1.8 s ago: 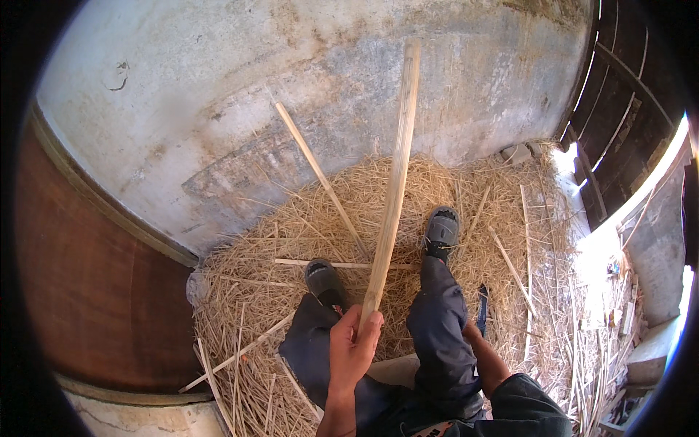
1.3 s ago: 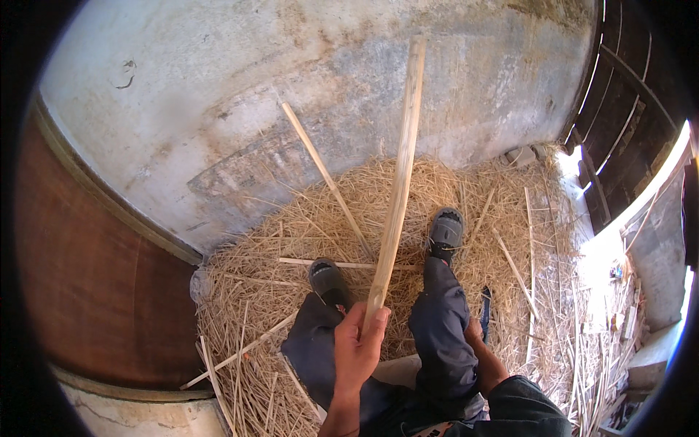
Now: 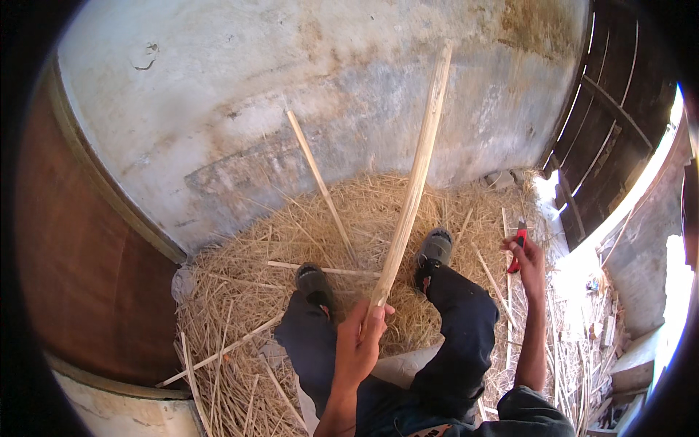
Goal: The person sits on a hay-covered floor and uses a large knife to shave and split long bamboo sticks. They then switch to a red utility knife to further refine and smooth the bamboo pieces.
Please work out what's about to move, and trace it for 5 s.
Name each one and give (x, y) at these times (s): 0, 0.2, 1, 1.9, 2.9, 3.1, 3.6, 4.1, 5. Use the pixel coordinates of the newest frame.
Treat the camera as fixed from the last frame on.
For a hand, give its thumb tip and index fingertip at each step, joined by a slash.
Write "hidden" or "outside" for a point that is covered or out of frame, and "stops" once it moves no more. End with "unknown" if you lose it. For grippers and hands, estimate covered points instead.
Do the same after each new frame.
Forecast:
long flat bamboo strip: (415, 188) (415, 186) (437, 192) (423, 185) (428, 202) (455, 235) (437, 214) (428, 200) (435, 205)
red utility knife: (518, 246) (508, 226) (463, 229) (425, 266) (449, 225) (491, 179) (453, 243) (435, 285) (428, 292)
left hand: (378, 306)/(391, 310) (380, 308)/(394, 313) (404, 290)/(408, 303) (402, 286)/(399, 299) (403, 305)/(398, 318) (411, 330)/(408, 341) (408, 305)/(403, 314) (407, 300)/(405, 305) (412, 301)/(406, 308)
right hand: (513, 245)/(510, 240) (501, 223)/(492, 217) (460, 238)/(457, 225) (421, 276)/(425, 257) (448, 228)/(452, 216) (487, 181)/(486, 177) (423, 254)/(425, 251) (426, 295)/(429, 275) (426, 296)/(431, 278)

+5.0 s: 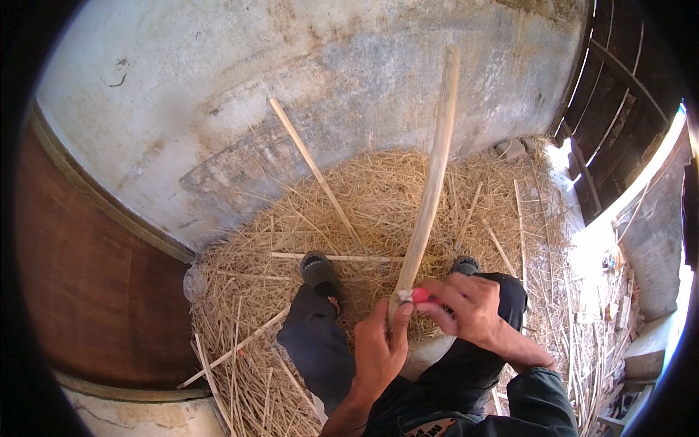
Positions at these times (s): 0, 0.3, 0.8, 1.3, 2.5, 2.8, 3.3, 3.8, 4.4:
long flat bamboo strip: (433, 193) (467, 234) (452, 222) (440, 205) (428, 197) (428, 196) (425, 197) (442, 230) (418, 221)
red utility knife: (426, 296) (506, 195) (469, 256) (436, 294) (426, 302) (426, 301) (424, 303) (465, 236) (447, 281)
left hand: (409, 306)/(404, 311) (416, 339)/(409, 347) (415, 315)/(408, 317) (421, 310)/(407, 301) (413, 305)/(403, 301) (410, 305)/(403, 302) (406, 309)/(400, 309) (412, 328)/(407, 332) (403, 321)/(399, 323)
right hand: (424, 300)/(430, 281) (500, 204)/(499, 198) (435, 267)/(436, 257) (427, 305)/(431, 283) (419, 312)/(424, 290) (418, 312)/(424, 289) (417, 312)/(423, 290) (458, 238)/(466, 223) (437, 289)/(440, 272)

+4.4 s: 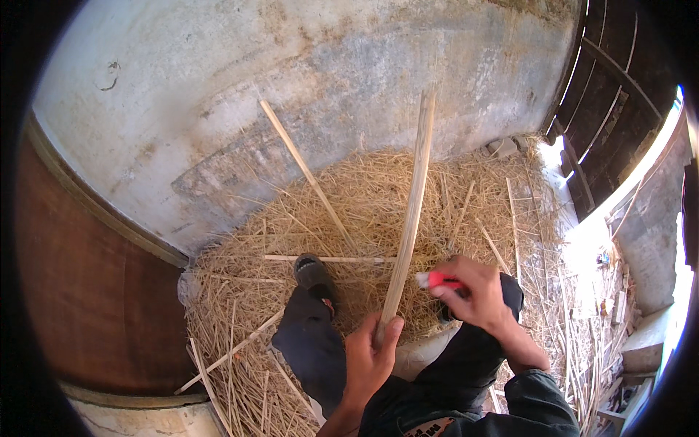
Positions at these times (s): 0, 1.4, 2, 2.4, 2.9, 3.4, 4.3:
long flat bamboo strip: (412, 221) (431, 205) (426, 224) (399, 240) (411, 217) (442, 225) (433, 218)
red utility knife: (442, 281) (424, 297) (441, 265) (475, 219) (463, 249) (460, 257) (439, 280)
left hand: (398, 321)/(394, 323) (401, 310)/(394, 317) (397, 323)/(391, 331) (382, 333)/(383, 342) (390, 323)/(393, 327) (409, 310)/(400, 304) (406, 311)/(400, 305)
right hand: (432, 289)/(435, 272) (416, 307)/(422, 286) (439, 259)/(447, 243) (467, 231)/(474, 215) (448, 260)/(451, 239) (427, 266)/(426, 258) (428, 289)/(433, 266)

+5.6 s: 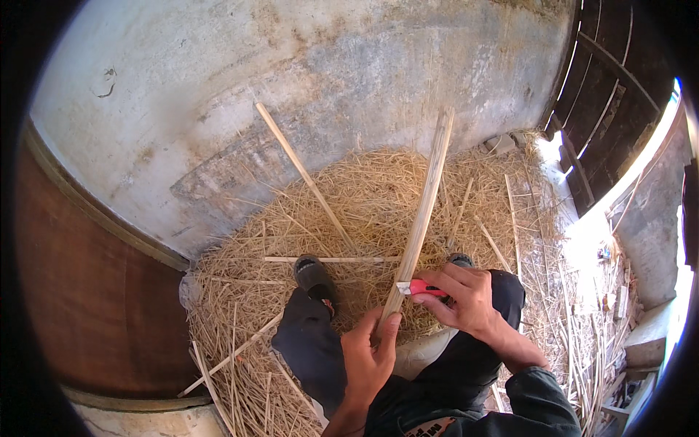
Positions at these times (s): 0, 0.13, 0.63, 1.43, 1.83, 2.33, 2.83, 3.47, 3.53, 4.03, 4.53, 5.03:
long flat bamboo strip: (422, 221) (419, 222) (413, 226) (416, 244) (420, 225) (418, 244) (430, 244) (424, 221) (424, 222) (422, 220) (424, 261) (403, 247)
red utility knife: (425, 288) (424, 285) (423, 281) (450, 257) (421, 300) (447, 251) (458, 259) (432, 285) (428, 290) (422, 292) (465, 228) (449, 264)
left hand: (395, 316)/(395, 311) (394, 315)/(392, 314) (387, 320)/(388, 321) (395, 329)/(392, 334) (401, 317)/(394, 318) (398, 332)/(394, 341) (398, 331)/(392, 336) (397, 309)/(393, 308) (398, 307)/(394, 307) (398, 308)/(396, 311) (397, 341)/(397, 344) (383, 325)/(385, 328)
right hand: (415, 297)/(421, 277) (414, 296)/(421, 276) (415, 288)/(422, 269) (437, 266)/(441, 248) (412, 308)/(414, 288) (443, 247)/(450, 236) (436, 259)/(433, 243) (421, 296)/(425, 276) (418, 300)/(422, 280) (413, 303)/(419, 282) (462, 221)/(469, 208) (439, 270)/(441, 257)

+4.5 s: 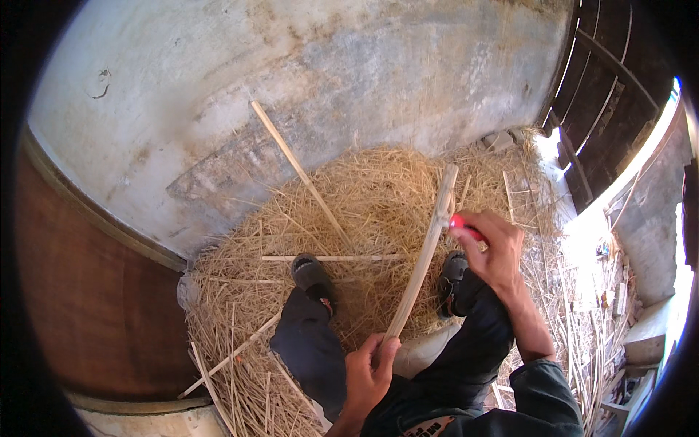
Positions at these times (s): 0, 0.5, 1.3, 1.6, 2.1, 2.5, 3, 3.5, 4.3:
long flat bamboo strip: (424, 260) (402, 246) (414, 226) (410, 224) (435, 266) (422, 233) (416, 231) (411, 259) (414, 236)
red utility knife: (465, 227) (449, 263) (414, 304) (411, 303) (495, 212) (421, 304) (416, 303) (486, 223) (420, 304)
left hand: (396, 342)/(397, 345) (382, 326)/(384, 328) (397, 316)/(392, 316) (394, 316)/(391, 317) (397, 347)/(401, 351) (393, 323)/(401, 324) (390, 319)/(396, 322) (385, 336)/(388, 338) (400, 322)/(392, 323)
right hand: (462, 220)/(469, 207) (439, 270)/(441, 257) (407, 313)/(411, 294) (404, 311)/(407, 293) (483, 213)/(485, 208) (413, 314)/(417, 296) (410, 311)/(413, 295) (476, 225)/(478, 217) (414, 307)/(420, 290)

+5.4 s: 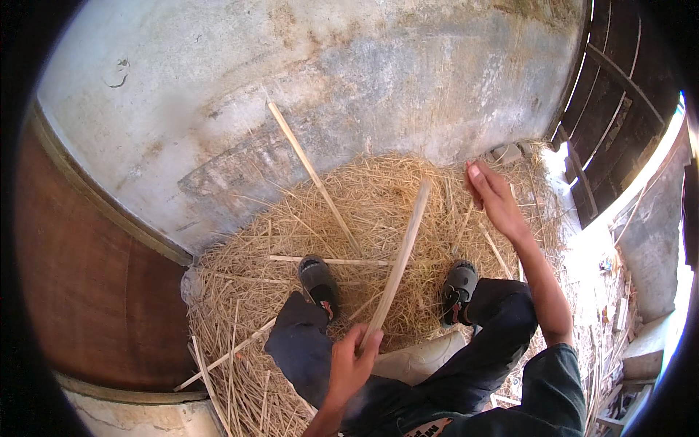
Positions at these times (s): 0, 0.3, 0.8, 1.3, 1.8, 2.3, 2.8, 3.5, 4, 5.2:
long flat bamboo strip: (400, 263) (417, 239) (439, 227) (458, 204) (430, 167) (428, 168) (425, 163) (433, 171) (445, 193) (410, 207)
red utility knife: (472, 175) (470, 204) (479, 190) (507, 169) (443, 237) (425, 246) (424, 245) (440, 228) (481, 175) (428, 238)
left hand: (378, 333)/(379, 337) (409, 291)/(409, 292) (425, 259)/(429, 268) (415, 278)/(416, 282) (405, 253)/(404, 278) (400, 254)/(398, 284) (401, 256)/(396, 285) (405, 265)/(398, 295) (408, 273)/(404, 303) (403, 257)/(416, 270)
right hand: (471, 170)/(468, 184) (466, 181)/(445, 188) (457, 177)/(445, 177) (495, 146)/(479, 145) (435, 246)/(437, 225) (421, 258)/(420, 238) (419, 255)/(421, 234) (437, 223)/(442, 208) (469, 177)/(476, 165) (424, 249)/(425, 230)

